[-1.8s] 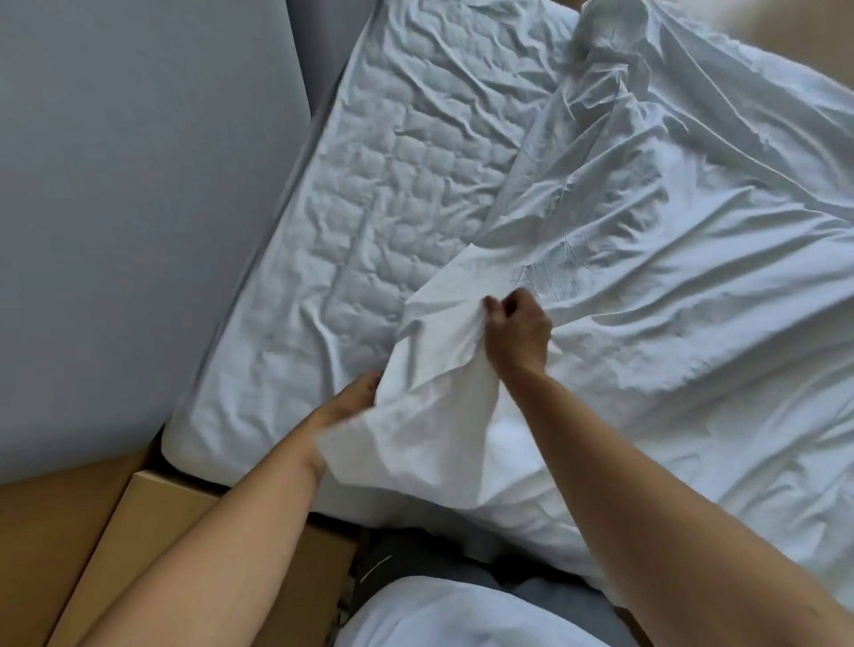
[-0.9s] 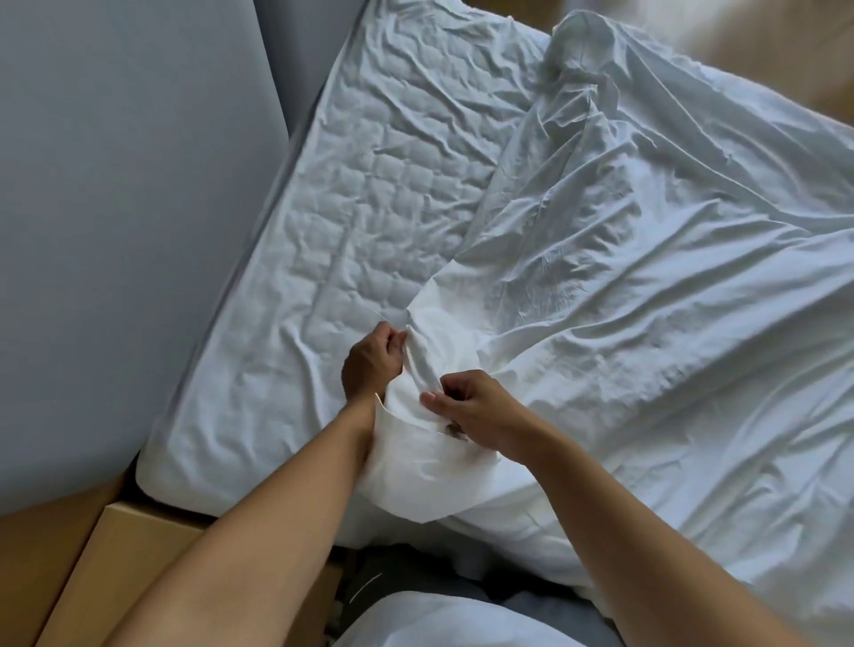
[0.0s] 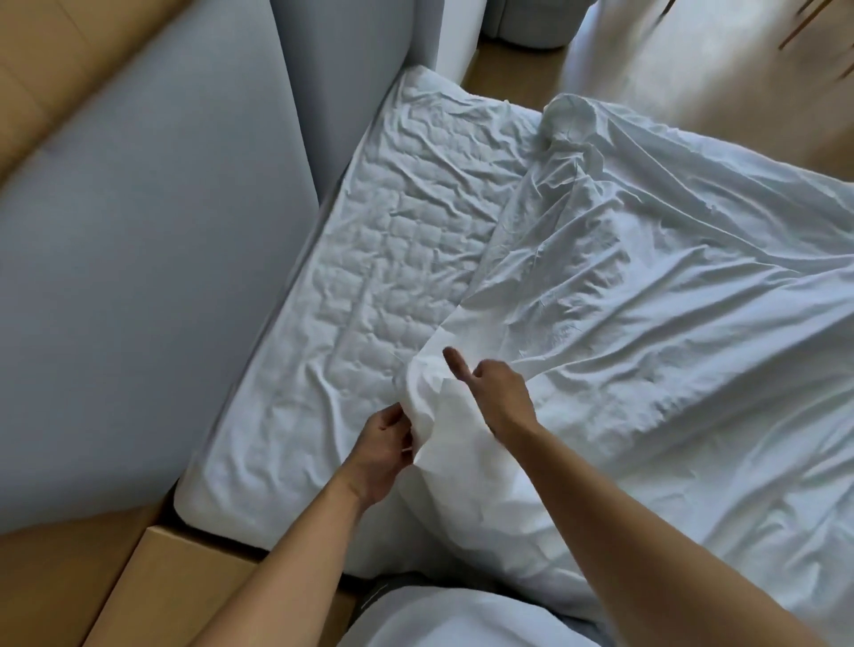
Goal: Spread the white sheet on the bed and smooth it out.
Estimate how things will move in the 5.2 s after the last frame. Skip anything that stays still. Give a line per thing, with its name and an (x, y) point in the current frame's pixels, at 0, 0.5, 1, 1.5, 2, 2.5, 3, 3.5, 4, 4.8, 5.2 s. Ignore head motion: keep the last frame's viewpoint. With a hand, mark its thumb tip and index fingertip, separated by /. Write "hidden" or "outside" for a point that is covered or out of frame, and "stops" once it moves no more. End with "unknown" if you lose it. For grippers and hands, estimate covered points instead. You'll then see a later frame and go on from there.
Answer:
white sheet (duvet cover): (647, 360) (706, 386) (710, 401) (722, 397) (738, 414) (746, 413) (769, 428) (754, 414) (762, 423) (738, 423) (742, 426)
left hand: (418, 412)/(437, 409) (393, 370)/(392, 393) (439, 453)/(459, 446) (438, 391)/(459, 400) (472, 379)/(452, 404) (468, 414)/(484, 400) (472, 395)/(472, 407) (490, 470)/(477, 483) (477, 420)/(490, 408) (458, 392)/(472, 411) (418, 514)/(429, 521)
right hand: (457, 352)/(474, 393) (458, 402)/(483, 443) (459, 377)/(473, 417) (490, 391)/(481, 411) (499, 400)/(509, 398) (487, 403)/(485, 386) (499, 401)/(512, 390) (538, 406)/(537, 413) (516, 405)/(508, 399) (487, 396)/(480, 412) (517, 375)/(509, 394)

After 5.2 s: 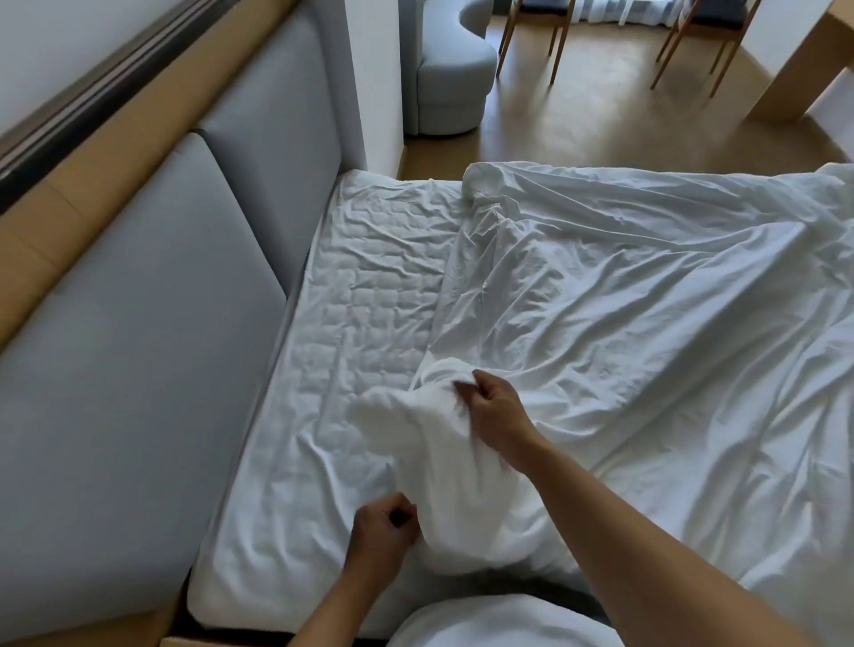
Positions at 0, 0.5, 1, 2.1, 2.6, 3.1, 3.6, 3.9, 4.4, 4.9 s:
white sheet (duvet cover): (640, 374) (630, 380) (568, 372) (572, 341) (584, 356) (657, 388) (721, 380) (805, 390) outside outside
left hand: (408, 533)/(416, 533) (415, 494)/(412, 491) (377, 551)/(361, 535) (450, 370)/(437, 372) (551, 406)/(534, 371) (692, 526)/(657, 470) (810, 584)/(749, 509) outside/(842, 482) outside outside
right hand: (458, 382)/(456, 399) (387, 532)/(408, 542) (495, 469)/(519, 446) (600, 402)/(624, 416) (609, 433)/(613, 442) (774, 504)/(831, 508) (853, 527)/(853, 536) outside outside outside

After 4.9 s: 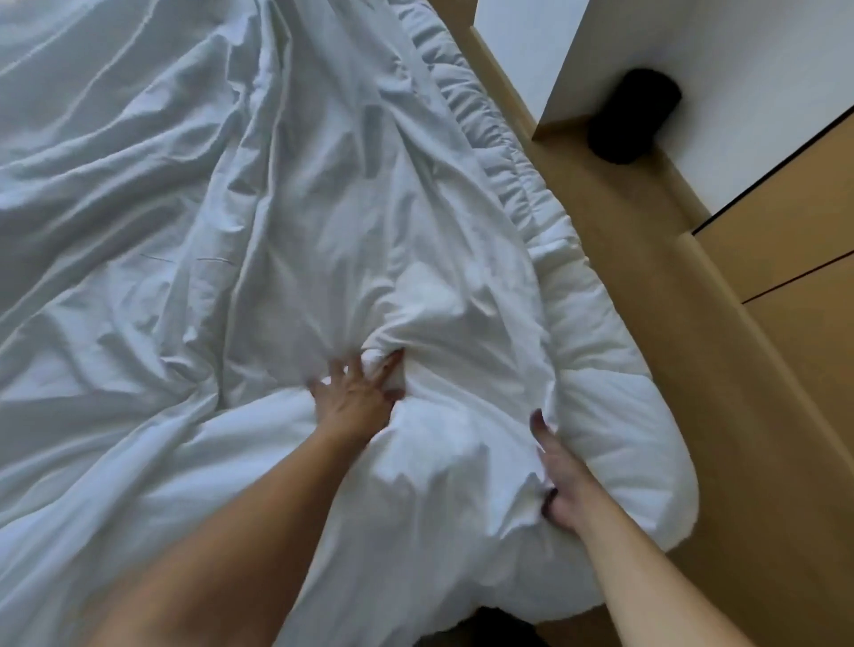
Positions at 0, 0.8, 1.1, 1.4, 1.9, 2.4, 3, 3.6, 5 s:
white sheet (duvet cover): (267, 293) (234, 436) (222, 500) (231, 532) (242, 429) (274, 439) (373, 489) (343, 500) (464, 440)
white quilted duvet: (600, 360) (600, 360) (587, 395) (579, 400) (560, 353) (545, 328) (571, 380) (578, 395) (642, 399)
left hand: (397, 388)/(394, 347) (534, 597)/(444, 552) (440, 577)/(435, 547) (434, 590)/(424, 594) (514, 576)/(488, 591) (538, 610)/(528, 606) outside (641, 623)/(637, 630) (652, 600)/(662, 599)
right hand: (521, 415)/(508, 435) (478, 561)/(470, 525) (494, 574)/(507, 497) (564, 531)/(544, 539) (479, 463)/(452, 416) (517, 461)/(522, 463) (538, 561)/(478, 515) (495, 523)/(458, 509) (650, 600)/(594, 546)

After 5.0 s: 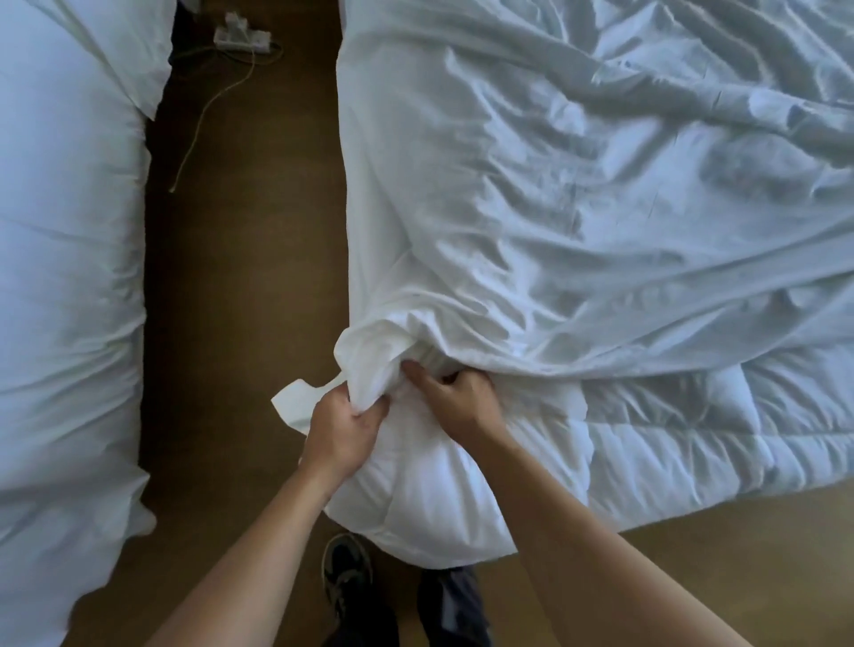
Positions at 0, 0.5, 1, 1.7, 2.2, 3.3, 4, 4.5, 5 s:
white sheet (duvet cover): (587, 187) (681, 117) (732, 147) outside outside outside outside outside outside
white quilted duvet: (587, 440) (575, 440) (575, 440) (575, 440) (575, 440) outside outside outside outside
left hand: (384, 393)/(381, 406) (398, 398)/(375, 391) (583, 394)/(579, 373) outside outside outside outside outside outside
right hand: (402, 362)/(432, 362) (637, 310)/(608, 307) (819, 292)/(795, 302) outside outside outside outside outside outside

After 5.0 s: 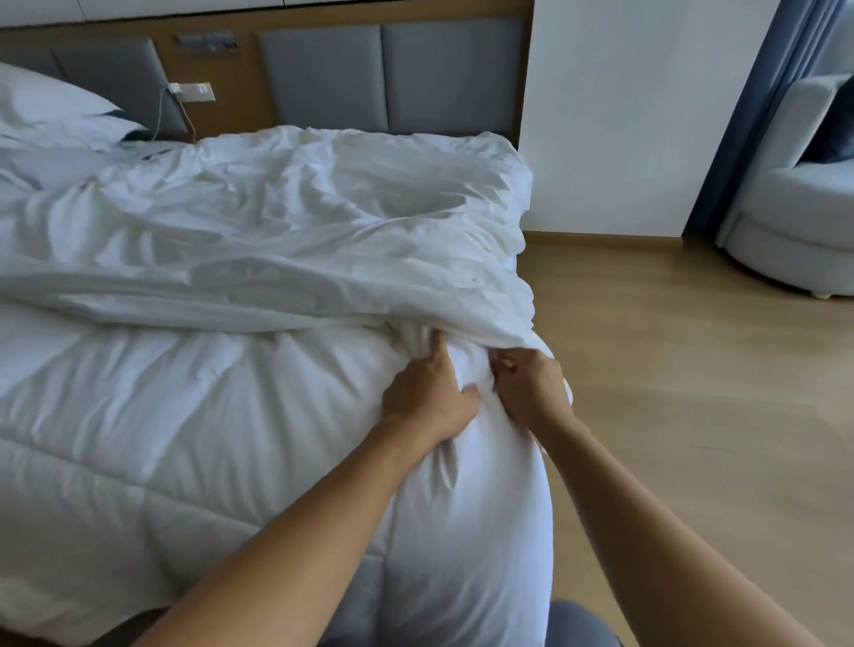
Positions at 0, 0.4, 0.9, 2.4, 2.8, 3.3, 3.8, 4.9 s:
white sheet (duvet cover): (307, 233) (293, 229) (296, 248) (273, 244) (255, 258) (273, 257) (276, 249) (296, 256)
white quilted duvet: (280, 454) (265, 447) (251, 474) (180, 515) (180, 515) (180, 515) (180, 515) (238, 429)
left hand: (475, 382)/(436, 327) (441, 366)/(439, 344) (442, 368)/(434, 337) (393, 406)/(356, 331) (380, 423)/(375, 370) (415, 324)/(407, 326) (419, 323)/(418, 324) (459, 435)/(386, 434)
right hand: (506, 365)/(497, 378) (497, 338)/(500, 355) (536, 429)/(542, 450) (429, 392)/(453, 401) (421, 371)/(414, 326) (437, 402)/(435, 403) (446, 372)/(443, 322) (449, 382)/(444, 355)

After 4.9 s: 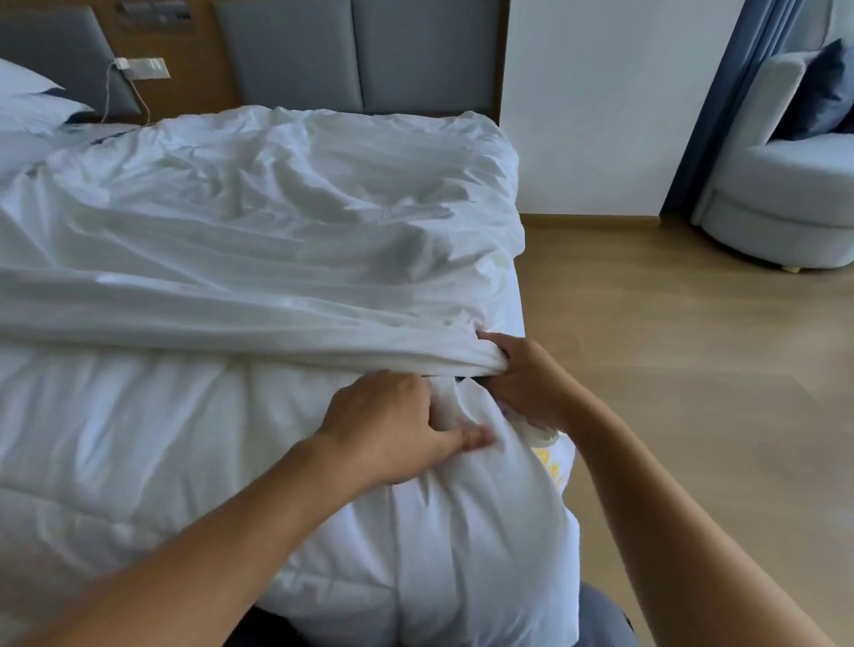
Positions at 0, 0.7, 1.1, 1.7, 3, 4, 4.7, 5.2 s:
white sheet (duvet cover): (294, 247) (340, 219) (296, 227) (300, 194) (361, 207) (420, 255) (400, 216) (391, 211)
white quilted duvet: (294, 480) (270, 473) (202, 539) (244, 429) (160, 386) (85, 390) stops
left hand: (501, 440)/(413, 442) (247, 244)/(224, 256) (488, 538)/(387, 469) (276, 232)/(255, 243) (261, 207)/(277, 221) (441, 373)/(452, 392) (386, 403)/(404, 383) (389, 377)/(400, 353)
right hand: (469, 377)/(460, 349) (541, 391)/(551, 361) (497, 426)/(490, 402) (452, 368)/(470, 356) (518, 354)/(527, 325) (455, 378)/(449, 379) (442, 419)/(453, 391) (416, 395)/(416, 366)

